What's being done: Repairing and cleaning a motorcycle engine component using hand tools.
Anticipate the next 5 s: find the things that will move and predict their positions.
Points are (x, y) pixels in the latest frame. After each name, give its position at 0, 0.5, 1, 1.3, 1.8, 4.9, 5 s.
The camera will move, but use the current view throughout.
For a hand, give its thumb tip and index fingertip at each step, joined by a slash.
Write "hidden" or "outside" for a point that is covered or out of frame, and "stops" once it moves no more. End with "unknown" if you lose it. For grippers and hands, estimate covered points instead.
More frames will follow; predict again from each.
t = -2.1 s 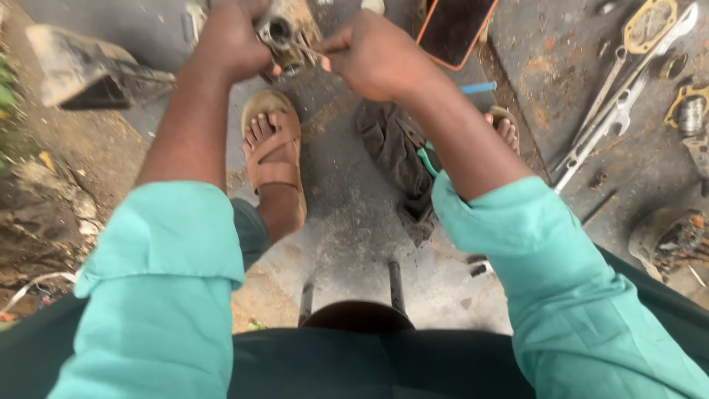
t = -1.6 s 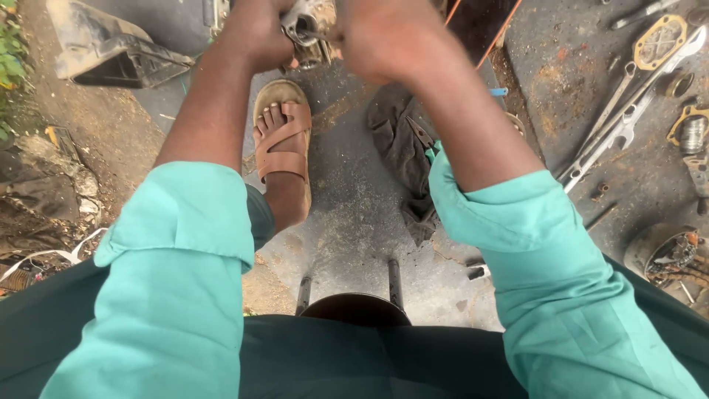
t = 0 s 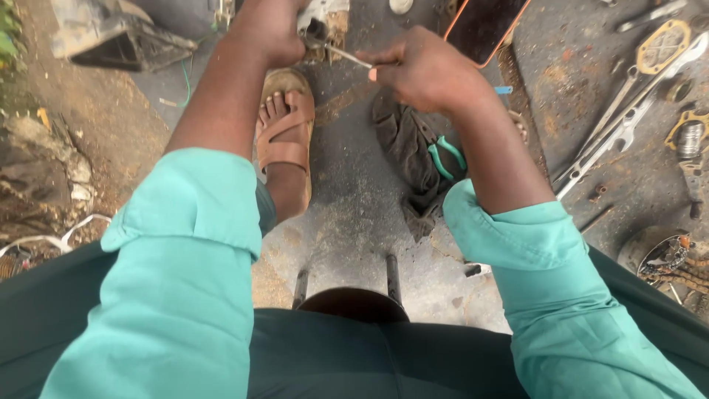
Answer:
metal engine cylinder head: (322, 22) (322, 17) (324, 20) (318, 17) (317, 17) hidden (345, 23)
dark-handled screwdriver: (368, 65) (343, 57) (366, 41) (336, 43) (332, 52) hidden (366, 35)
left hand: (297, 40)/(308, 5) (300, 39)/(297, 12) (306, 38)/(296, 18) (306, 39)/(295, 11) (303, 42)/(298, 8) unknown
right hand: (373, 78)/(364, 62) (355, 112)/(351, 69) (378, 67)/(366, 33) (344, 88)/(342, 58) (356, 96)/(346, 55) (379, 58)/(377, 50) (385, 46)/(381, 34)

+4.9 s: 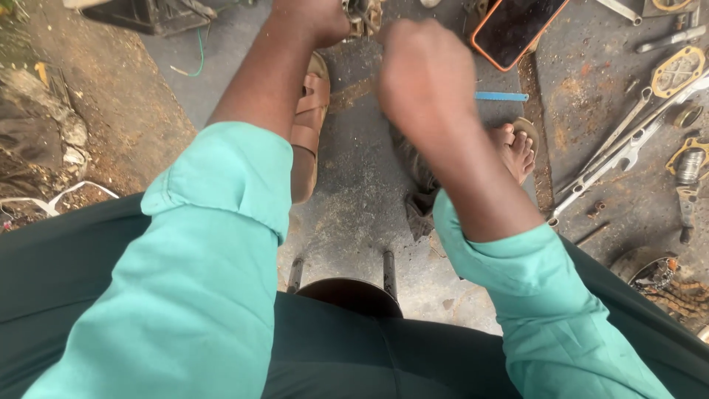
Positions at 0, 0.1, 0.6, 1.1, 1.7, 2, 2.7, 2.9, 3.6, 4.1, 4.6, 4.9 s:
metal engine cylinder head: hidden (363, 12) (364, 9) (360, 4) outside (359, 10) outside (364, 3) (358, 3) (355, 5) outside outside
dark-handled screwdriver: hidden (391, 27) (396, 29) (366, 43) (371, 51) (367, 64) (397, 55) (401, 46) (361, 62) (359, 68) (363, 53) (370, 45)
right hand: (402, 52)/(400, 44) (410, 40)/(407, 27) (400, 47)/(398, 32) (365, 82)/(371, 80) (381, 94)/(383, 68) (375, 88)/(379, 65) (402, 68)/(396, 46) (401, 67)/(394, 45) (364, 97)/(370, 71) (367, 101)/(377, 87) (370, 93)/(376, 67) (382, 74)/(385, 47)

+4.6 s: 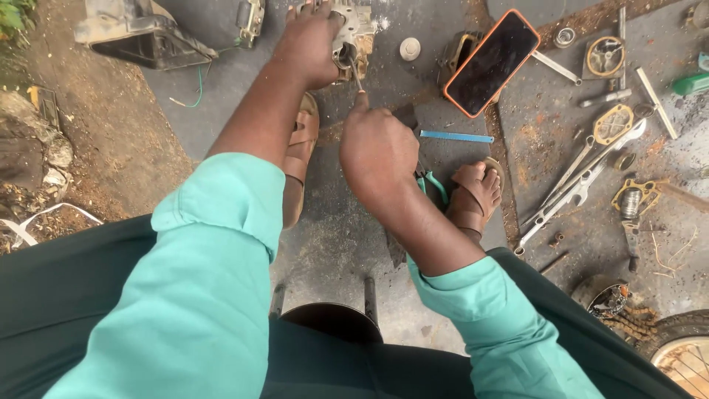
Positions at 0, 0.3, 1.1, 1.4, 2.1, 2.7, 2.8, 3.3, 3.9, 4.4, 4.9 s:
dark-handled screwdriver: (359, 86) (366, 80) (377, 84) (365, 75) (367, 80) (384, 78) (382, 92) (369, 81) (364, 77) (366, 78) (378, 85)
right hand: (364, 122)/(369, 100) (376, 106)/(379, 83) (383, 103)/(377, 84) (385, 98)/(381, 92) (379, 100)/(373, 85) (382, 94)/(376, 70) (378, 99)/(371, 73) (380, 100)/(373, 82) (382, 103)/(382, 107) (389, 107)/(392, 108) (384, 102)/(380, 90)

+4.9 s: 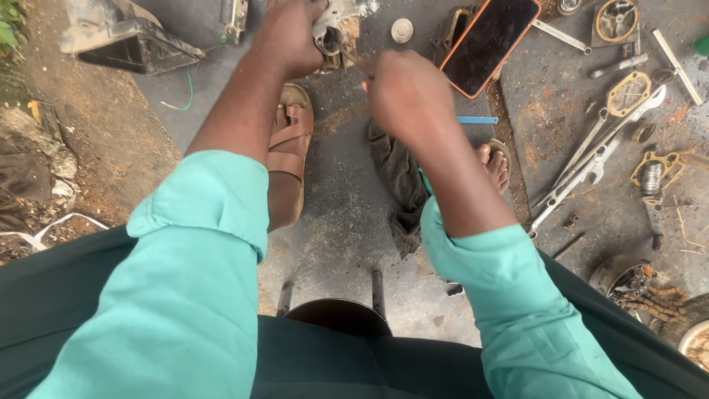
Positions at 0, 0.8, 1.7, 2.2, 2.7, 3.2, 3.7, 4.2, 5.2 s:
dark-handled screwdriver: (362, 70) (362, 72) (350, 88) (360, 81) (346, 65) (361, 65) (372, 65) (392, 75) (370, 80)
left hand: (315, 56)/(324, 5) (321, 54)/(325, 8) (334, 53)/(329, 13) (317, 52)/(325, 12) (324, 52)/(326, 15) (324, 50)/(327, 13) (319, 47)/(327, 3) (329, 52)/(334, 11) (320, 53)/(329, 4)
right hand: (369, 87)/(365, 74) (367, 83)/(359, 58) (359, 86)/(344, 75) (360, 89)/(354, 67) (364, 99)/(358, 89) (380, 93)/(375, 90) (381, 92)/(380, 72) (392, 84)/(389, 64) (378, 97)/(374, 74)

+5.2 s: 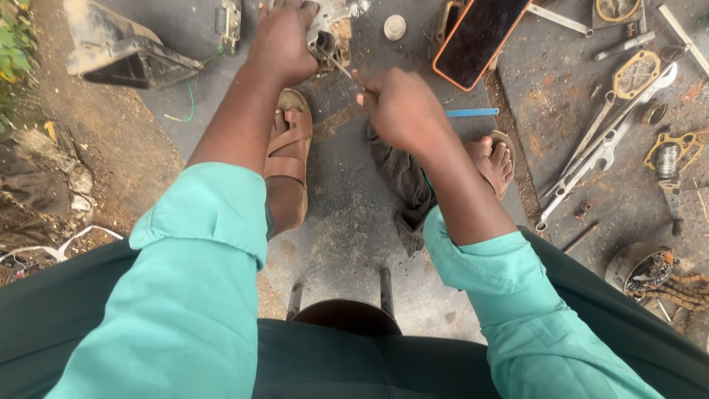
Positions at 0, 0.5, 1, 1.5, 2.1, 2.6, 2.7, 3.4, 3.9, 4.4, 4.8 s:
dark-handled screwdriver: (353, 80) (344, 62) (338, 60) (335, 57) (345, 64) (336, 65) (334, 66) (328, 71) (328, 74) (324, 66) (320, 79)
left hand: (307, 57)/(313, 8) (310, 55)/(314, 9) (312, 56)/(311, 6) (328, 56)/(315, 7) (302, 61)/(313, 15) unknown
right hand: (362, 95)/(357, 74) (362, 83)/(354, 74) (362, 88)/(358, 86) (362, 88)/(352, 78) (353, 89)/(345, 64) (344, 86)/(348, 75) (346, 87)/(357, 81) (344, 93)/(350, 96) (355, 96)/(353, 91) (341, 114)/(339, 93) (322, 106)/(329, 104)

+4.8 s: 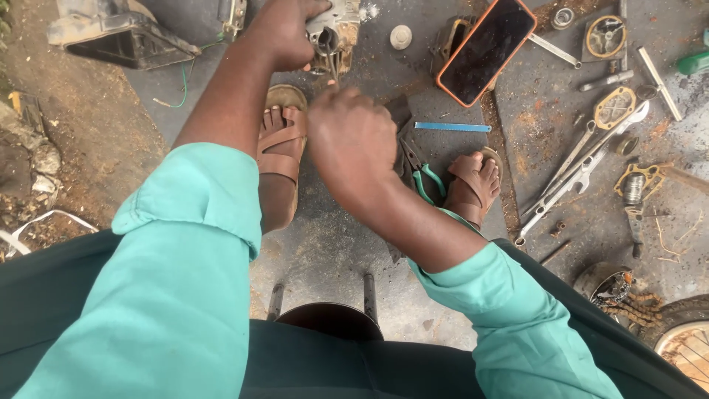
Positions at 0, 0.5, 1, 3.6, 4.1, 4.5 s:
metal engine cylinder head: (331, 29) (331, 27) (334, 30) (318, 36) (326, 28) (327, 27)
dark-handled screwdriver: (335, 75) (331, 89) (333, 73) hidden (317, 35) (318, 31)
left hand: (304, 59)/(326, 4) (306, 60)/outside (309, 56)/outside (325, 28)/(308, 32) (327, 33)/(299, 18) unknown
right hand: (333, 103)/(340, 101) (334, 112)/(339, 110) (327, 124)/(334, 83) (330, 86)/(332, 27) (329, 88)/(326, 46) (339, 85)/(337, 37)

